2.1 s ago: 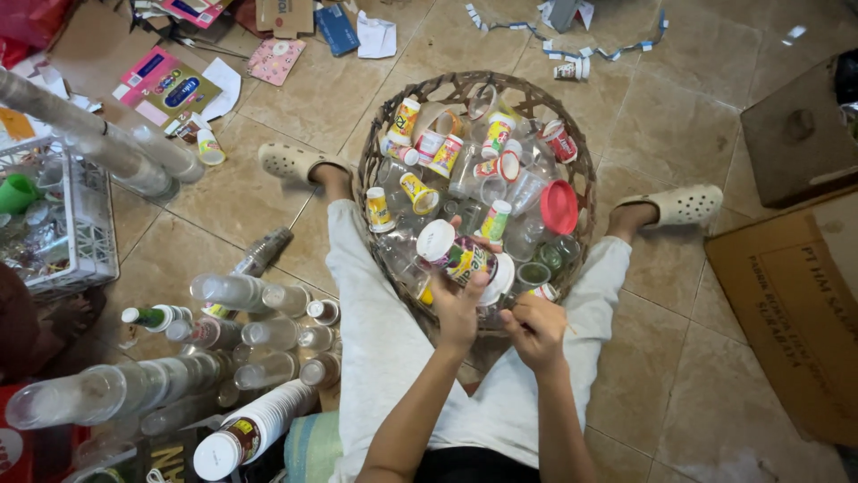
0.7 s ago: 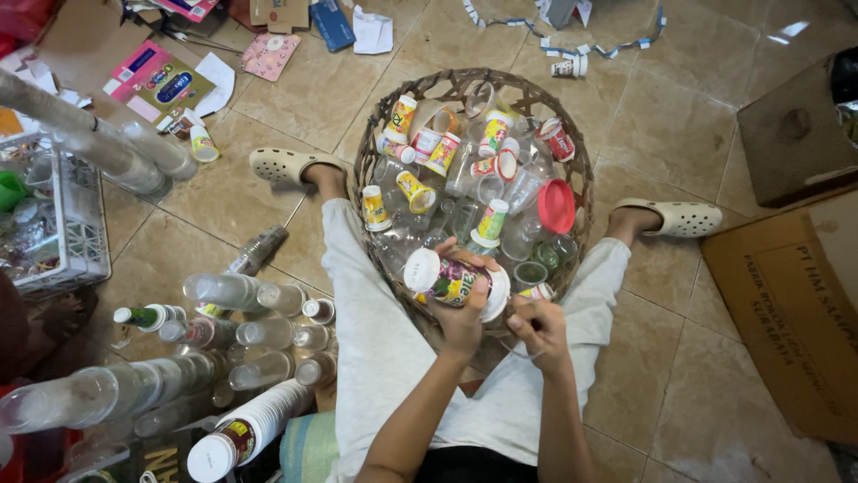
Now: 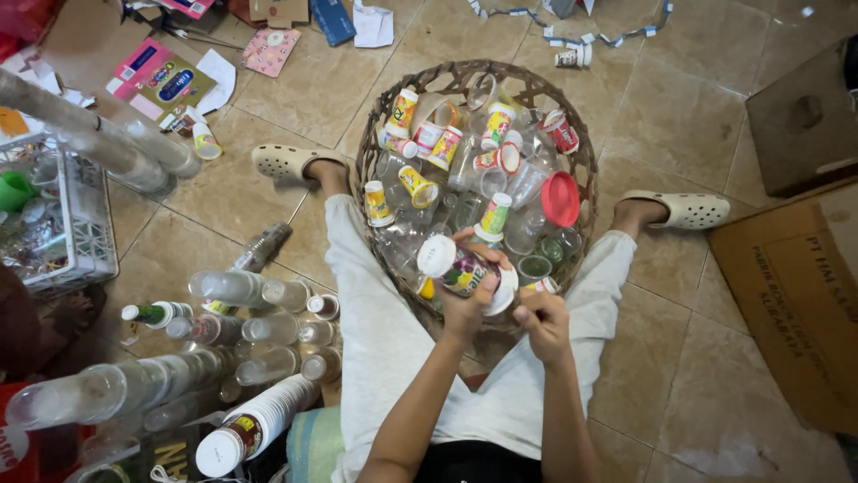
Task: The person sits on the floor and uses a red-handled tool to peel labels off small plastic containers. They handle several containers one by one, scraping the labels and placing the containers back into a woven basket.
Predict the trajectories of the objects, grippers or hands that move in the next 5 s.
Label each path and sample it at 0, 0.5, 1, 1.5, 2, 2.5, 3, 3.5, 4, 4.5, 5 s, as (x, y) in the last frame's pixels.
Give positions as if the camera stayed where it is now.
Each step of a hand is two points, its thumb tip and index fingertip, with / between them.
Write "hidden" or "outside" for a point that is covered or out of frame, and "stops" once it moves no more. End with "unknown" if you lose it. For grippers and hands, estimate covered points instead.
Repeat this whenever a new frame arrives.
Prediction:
purple-labelled white plastic cup: (465, 272) (423, 251) (387, 244) (410, 241) (419, 241) (426, 240) (415, 246) (431, 244) (441, 286) (465, 269) (458, 252)
red-handled knife: (532, 315) (506, 301) (487, 291) (464, 303) (477, 306) (485, 301) (506, 288) (531, 341) (511, 334) (524, 327) (515, 311)
left hand: (498, 279)/(468, 231) (448, 246)/(420, 217) (402, 233)/(386, 213) (402, 238)/(418, 221) (398, 232)/(424, 216) (400, 230)/(433, 219) (427, 238)/(406, 226) (470, 254)/(425, 219) (466, 279)/(439, 252) (495, 263)/(471, 250) (480, 233)/(452, 238)
right hand: (515, 307)/(519, 320) (542, 280)/(539, 294) (475, 296)/(481, 275) (452, 310)/(460, 298) (467, 320)/(475, 304) (475, 310)/(481, 299) (493, 286)/(510, 271) (532, 270)/(524, 255) (487, 340)/(514, 289) (507, 324)/(532, 266) (492, 309)/(513, 252)

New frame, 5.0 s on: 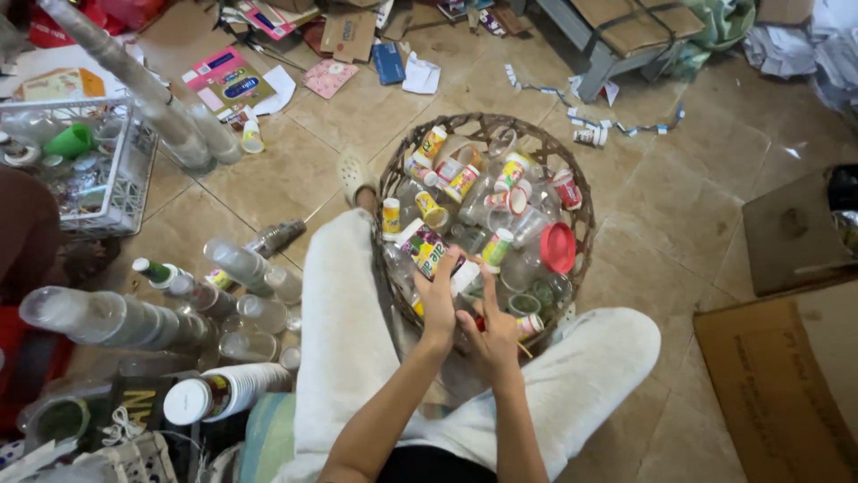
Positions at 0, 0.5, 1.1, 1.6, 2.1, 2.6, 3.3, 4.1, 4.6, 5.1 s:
purple-labelled white plastic cup: (437, 256) (427, 253) (427, 257) (428, 267) (427, 273) (424, 265) (431, 269) (432, 270) (429, 265) (427, 260)
left hand: (458, 240)/(436, 246) (440, 254)/(430, 244) (446, 252)/(434, 248) (461, 259)/(430, 251) (461, 262)/(425, 254) (444, 260)/(426, 247) (471, 264)/(435, 253) (473, 266)/(433, 254) (457, 268)/(439, 251) (454, 265)/(432, 244)
right hand: (458, 316)/(488, 269) (450, 315)/(471, 272) (451, 314)/(472, 279) (455, 314)/(473, 280) (457, 320)/(471, 285) (453, 318)/(473, 285) (465, 315)/(477, 281) stops

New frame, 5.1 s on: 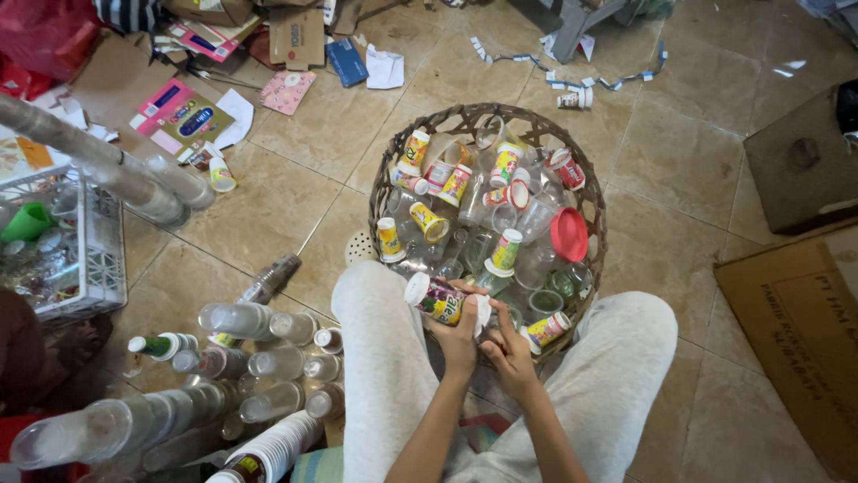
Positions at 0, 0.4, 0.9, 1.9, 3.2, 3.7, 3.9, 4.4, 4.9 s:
purple-labelled white plastic cup: (445, 301) (452, 301) (446, 300) (446, 316) (409, 294) (405, 293) (405, 297) (413, 285) (409, 279)
red-handled knife: (495, 343) (499, 340) (506, 343) (499, 391) (522, 376) (532, 376) (543, 373) (536, 356) (499, 362)
left hand: (475, 301)/(446, 281) (482, 301)/(465, 290) (474, 299)/(457, 283) (477, 313)/(442, 291) (434, 287)/(407, 273) (427, 285)/(408, 274) (424, 282)/(401, 276) (406, 277)/(427, 267) (402, 272)/(415, 261)
right hand: (485, 344)/(497, 301) (487, 336)/(501, 301) (490, 337)/(503, 298) (506, 339)/(489, 313) (536, 326)/(533, 286) (523, 333)/(513, 305) (538, 329)/(528, 309) (504, 342)/(519, 306) (477, 363)/(484, 327)

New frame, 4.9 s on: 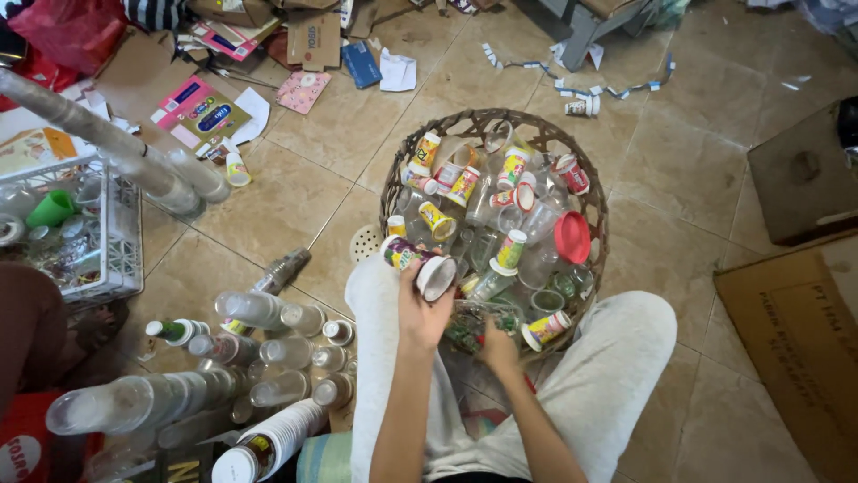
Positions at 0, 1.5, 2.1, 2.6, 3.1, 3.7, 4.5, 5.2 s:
purple-labelled white plastic cup: (418, 266) (478, 187) (495, 172) (504, 179) (497, 174) (505, 174) (517, 180) (513, 178)
red-handled knife: (501, 356) (537, 245) (542, 223) (552, 222) (544, 213) (527, 230) (539, 222) (538, 221)
left hand: (412, 259)/(425, 249) (468, 169)/(480, 182) (486, 164)/(495, 166) (488, 150)/(506, 158) (506, 159)/(507, 153) (499, 148)/(510, 152) (538, 163)/(519, 169) (534, 171)/(513, 169)
right hand: (479, 356)/(487, 321) (510, 227)/(516, 210) (524, 203)/(527, 182) (529, 200)/(534, 187) (529, 204)/(540, 190) (506, 225)/(506, 219) (515, 209)/(518, 211) (513, 205)/(515, 210)

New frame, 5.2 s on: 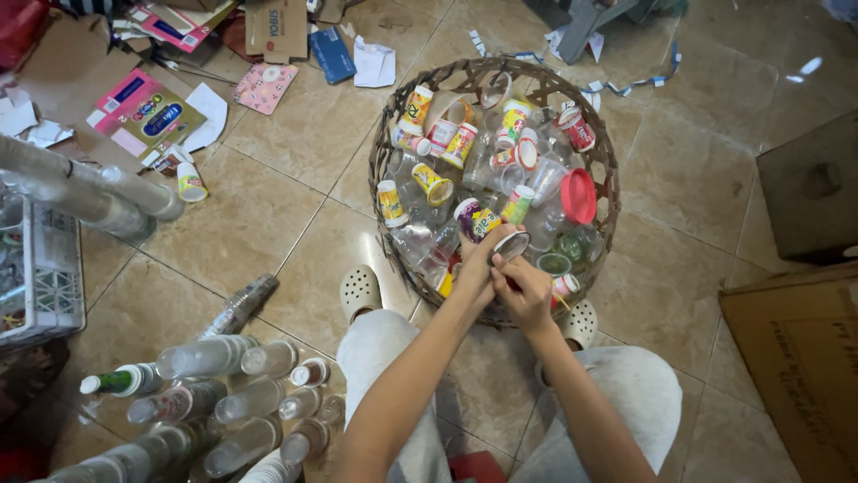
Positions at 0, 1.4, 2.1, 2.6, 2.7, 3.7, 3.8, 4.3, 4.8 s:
purple-labelled white plastic cup: (489, 229) (447, 240) (452, 235) (454, 229) (456, 230) (463, 238) (463, 238) (456, 243) (442, 234)
red-handled knife: (520, 286) (508, 291) (504, 302) (509, 294) (510, 292) (521, 295) (521, 295) (523, 297) (538, 287)
left hand: (515, 223)/(490, 216) (458, 220)/(430, 228) (474, 215)/(431, 213) (477, 212)/(446, 213) (482, 216)/(450, 211) (479, 225)/(472, 223) (482, 226)/(476, 225) (475, 232)/(452, 219) (458, 225)/(436, 203)
right hand: (490, 266)/(493, 270) (480, 274)/(483, 276) (484, 276)/(484, 282) (479, 274)/(483, 279) (481, 274)/(487, 278) (496, 282)/(498, 287) (497, 281)/(498, 286) (499, 288)/(496, 283) (520, 288)/(520, 271)

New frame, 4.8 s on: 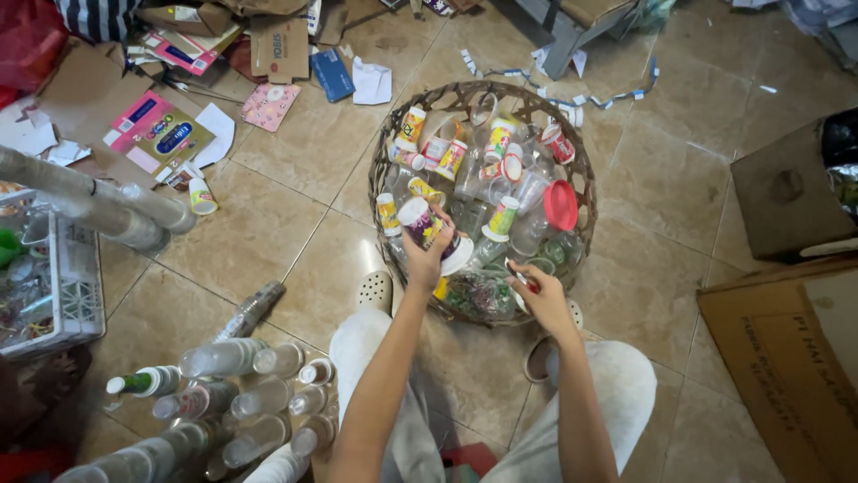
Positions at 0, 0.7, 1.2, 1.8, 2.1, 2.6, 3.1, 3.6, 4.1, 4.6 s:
purple-labelled white plastic cup: (434, 235) (422, 228) (439, 228) (439, 231) (446, 228) (452, 236) (447, 249) (474, 306) (469, 323) (454, 361)
red-handled knife: (527, 282) (519, 282) (482, 296) (475, 307) (471, 309) (474, 324) (549, 378) (537, 382) (532, 402) (528, 407)
left hand: (449, 226)/(428, 206) (438, 216)/(420, 206) (458, 216)/(435, 207) (458, 219)/(437, 215) (462, 218)/(446, 214) (447, 213)/(455, 205) (427, 235)/(444, 220) (457, 277)/(474, 269) (464, 320)/(467, 283) (493, 355)/(450, 329)
right hand: (510, 283)/(510, 267) (507, 292)/(509, 286) (478, 302)/(482, 305) (472, 311)/(479, 314) (474, 317)/(480, 322) (468, 330)/(474, 335) (545, 304)/(543, 287) (521, 364)/(514, 341) (514, 402)/(512, 372) (508, 404)/(512, 366)

